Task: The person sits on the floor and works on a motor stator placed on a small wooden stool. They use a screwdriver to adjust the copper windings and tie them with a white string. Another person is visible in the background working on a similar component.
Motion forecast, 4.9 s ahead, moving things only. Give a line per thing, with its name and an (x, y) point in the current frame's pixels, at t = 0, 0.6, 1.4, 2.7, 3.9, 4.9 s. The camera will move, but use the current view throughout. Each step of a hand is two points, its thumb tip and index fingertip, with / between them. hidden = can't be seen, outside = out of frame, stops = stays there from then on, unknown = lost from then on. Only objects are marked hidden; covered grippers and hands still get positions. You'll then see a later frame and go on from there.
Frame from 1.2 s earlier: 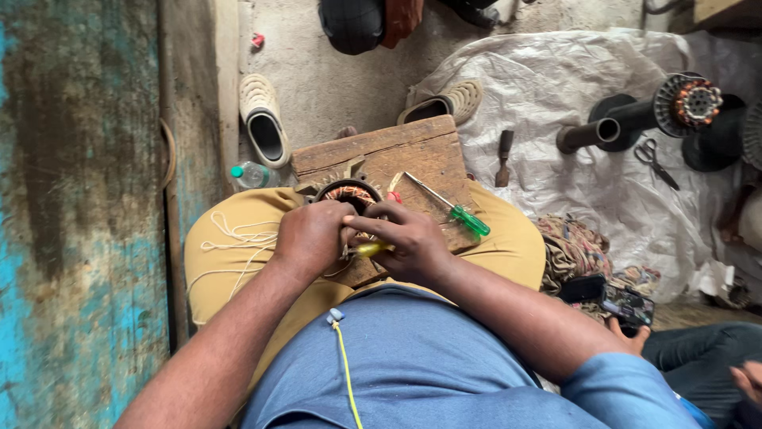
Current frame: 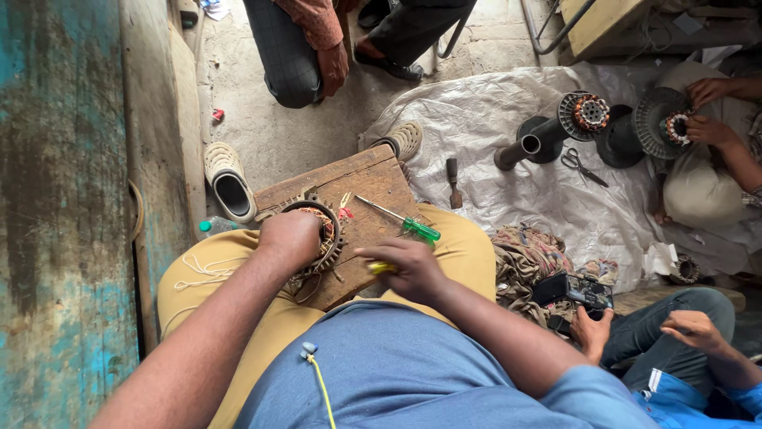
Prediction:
yellow-handled screwdriver: (380, 267) (442, 273) (441, 271) (351, 210) (428, 268) (421, 268)
right hand: (375, 270)/(359, 254) (432, 272)/(431, 264) (431, 270)/(432, 264) (330, 222)/(344, 210) (427, 268)/(422, 263) (418, 270)/(417, 265)

